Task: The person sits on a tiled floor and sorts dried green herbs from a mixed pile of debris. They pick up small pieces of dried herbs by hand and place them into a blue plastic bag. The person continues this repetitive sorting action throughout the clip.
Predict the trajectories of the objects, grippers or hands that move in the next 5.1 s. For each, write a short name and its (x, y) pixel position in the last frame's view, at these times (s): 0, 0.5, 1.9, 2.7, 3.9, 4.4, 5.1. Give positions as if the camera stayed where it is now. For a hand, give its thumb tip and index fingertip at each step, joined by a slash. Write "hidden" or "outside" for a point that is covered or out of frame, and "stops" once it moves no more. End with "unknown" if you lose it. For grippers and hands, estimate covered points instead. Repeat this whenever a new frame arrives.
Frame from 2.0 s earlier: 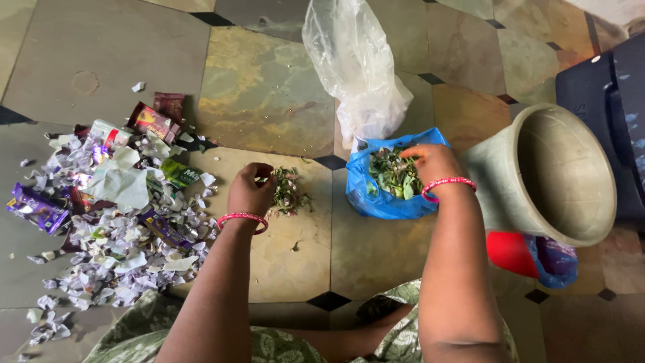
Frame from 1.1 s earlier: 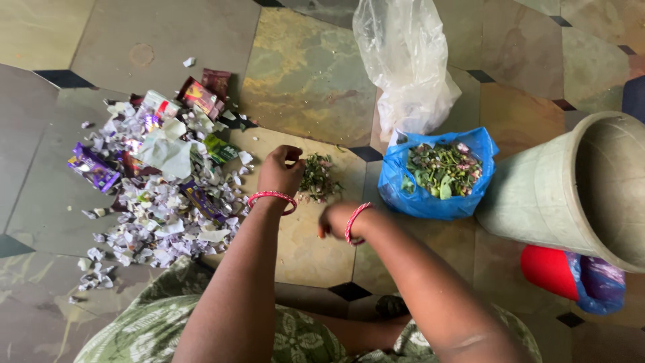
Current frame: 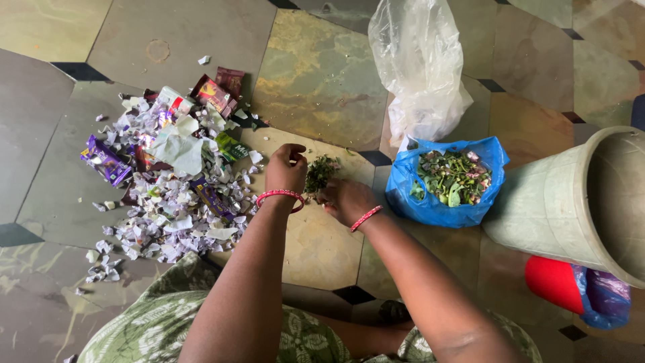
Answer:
small heap of dried green herbs: (321, 174) (325, 187) (326, 189) (325, 182) (321, 183) (325, 187) (326, 194)
left hand: (301, 159)/(300, 149) (326, 177)/(327, 166) (323, 170)/(324, 159) (312, 160)/(309, 151) (300, 172)/(298, 161) (328, 178)/(327, 165) (330, 175)/(330, 172)
right hand: (325, 207)/(322, 199) (333, 173)/(330, 172) (340, 165)/(339, 161) (378, 157)/(373, 154) (338, 184)/(336, 175) (336, 173)/(332, 173) (340, 175)/(333, 178)

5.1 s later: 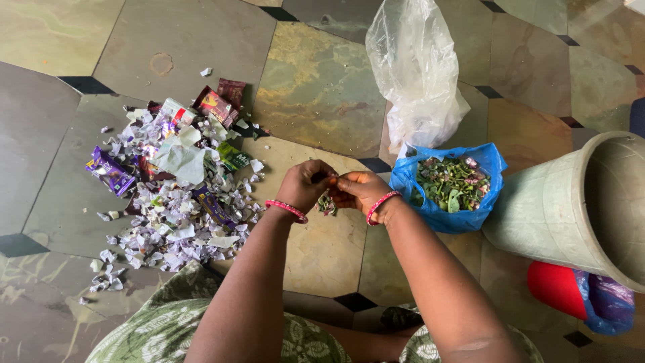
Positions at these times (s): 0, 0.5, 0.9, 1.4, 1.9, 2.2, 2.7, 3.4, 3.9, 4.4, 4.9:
left hand: (331, 181)/(330, 178) (325, 177)/(319, 157) (298, 170)/(292, 154) (302, 187)/(292, 172) (298, 177)/(289, 163) (301, 175)/(295, 164) (306, 174)/(300, 164) (311, 175)/(309, 167) (310, 176)/(308, 167) (330, 180)/(329, 176) (317, 171)/(317, 156)
right hand: (341, 181)/(334, 184) (341, 179)/(339, 172) (444, 163)/(441, 157) (347, 183)/(342, 175) (348, 186)/(345, 176) (346, 188)/(334, 173) (341, 191)/(338, 184) (343, 184)/(343, 181) (341, 185)/(339, 181) (339, 176)/(337, 173) (362, 164)/(362, 158)

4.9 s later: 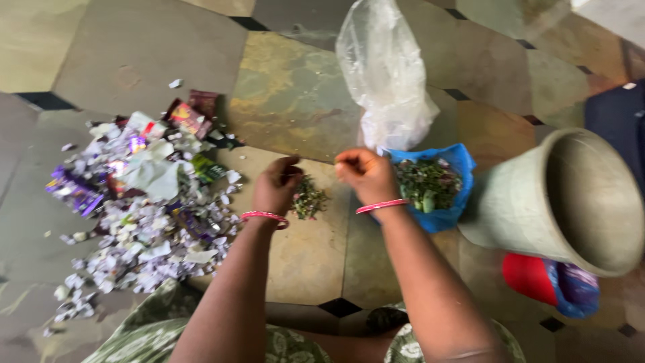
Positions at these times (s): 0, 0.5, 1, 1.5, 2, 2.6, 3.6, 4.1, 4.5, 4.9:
small heap of dried green herbs: (307, 198) (307, 198) (302, 191) (301, 186) (309, 190) stops
left hand: (298, 176)/(298, 161) (280, 174)/(279, 164) (289, 193)/(281, 181) (284, 189)/(279, 178) (306, 189)/(304, 178) (304, 189)/(304, 182) (310, 183)/(309, 185) (288, 170)/(290, 166) (281, 171)/(280, 168) (298, 181)/(285, 166)
right hand: (342, 167)/(342, 160) (439, 151)/(434, 142) (330, 212)/(317, 216) (302, 213)/(301, 190) (320, 187)/(319, 182) (326, 182)/(327, 178) (316, 187)/(314, 179) (359, 168)/(359, 163) (440, 166)/(445, 156) (359, 162)/(349, 149)

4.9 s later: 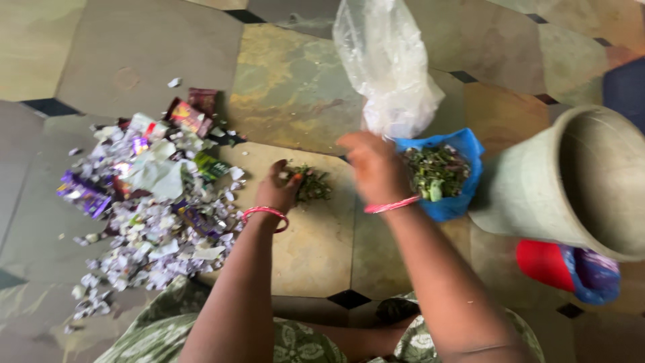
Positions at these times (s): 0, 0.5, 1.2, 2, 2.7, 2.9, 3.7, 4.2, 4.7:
small heap of dried green herbs: (310, 185) (304, 185) (304, 188) (304, 189) (310, 190) (310, 192) (301, 183) (302, 193) (306, 197)
left hand: (297, 177)/(284, 162) (288, 179)/(274, 170) (282, 168)/(275, 162) (287, 171)/(282, 166) (301, 178)/(299, 172) (314, 184)/(309, 176) (275, 160)/(275, 160) (296, 171)/(296, 169) (307, 173)/(308, 172)
right hand: (355, 155)/(345, 143) (329, 188)/(313, 179) (335, 188)/(324, 177) (325, 193)/(325, 188) (323, 182)/(323, 183) (318, 181)/(317, 182) (297, 215)/(293, 213) (307, 187)/(307, 171) (315, 178)/(315, 172)

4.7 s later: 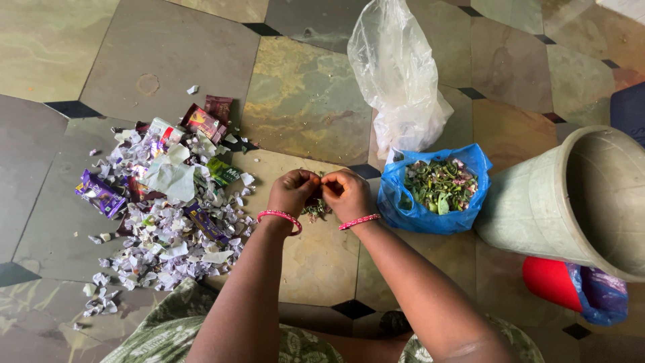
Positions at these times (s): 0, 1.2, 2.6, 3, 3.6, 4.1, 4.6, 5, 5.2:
small heap of dried green herbs: (315, 204) (315, 192) (311, 194) (314, 185) (313, 193) (308, 193) (318, 205) stops
left hand: (317, 180)/(318, 180) (292, 164)/(287, 161) (296, 172)/(286, 176) (291, 168)/(281, 158) (293, 187)/(287, 177) (286, 174)/(275, 165) (325, 194)/(324, 178) (319, 185)/(319, 181) (321, 186)/(318, 180)
right hand: (325, 185)/(326, 179) (337, 183)/(333, 181) (332, 203)/(320, 196) (311, 215)/(308, 212) (336, 197)/(327, 194) (321, 196)/(320, 191) (334, 186)/(333, 184) (332, 184)/(331, 176) (330, 187)/(328, 175)

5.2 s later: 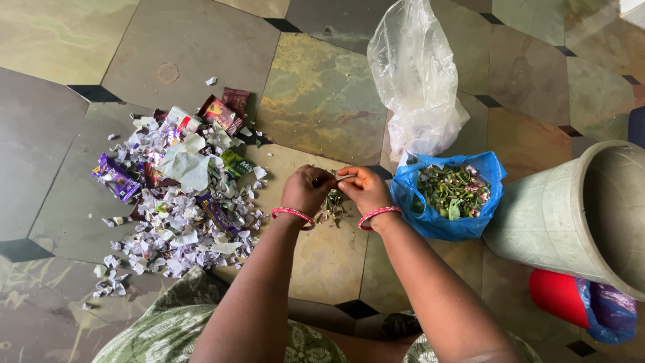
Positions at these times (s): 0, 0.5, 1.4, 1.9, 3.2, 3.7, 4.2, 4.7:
left hand: (332, 183)/(329, 178) (332, 183)/(332, 185) (315, 173)/(312, 160) (335, 193)/(335, 189) (310, 176)/(304, 166) (303, 170)/(298, 158) (298, 190)/(305, 176) (290, 182)/(298, 168)
right hand: (340, 185)/(339, 173) (339, 186)/(339, 178) (333, 219)/(339, 200) (344, 199)/(345, 186) (447, 186)/(441, 182) (351, 179)/(346, 171) (345, 202)/(327, 195) (352, 193)/(339, 189)

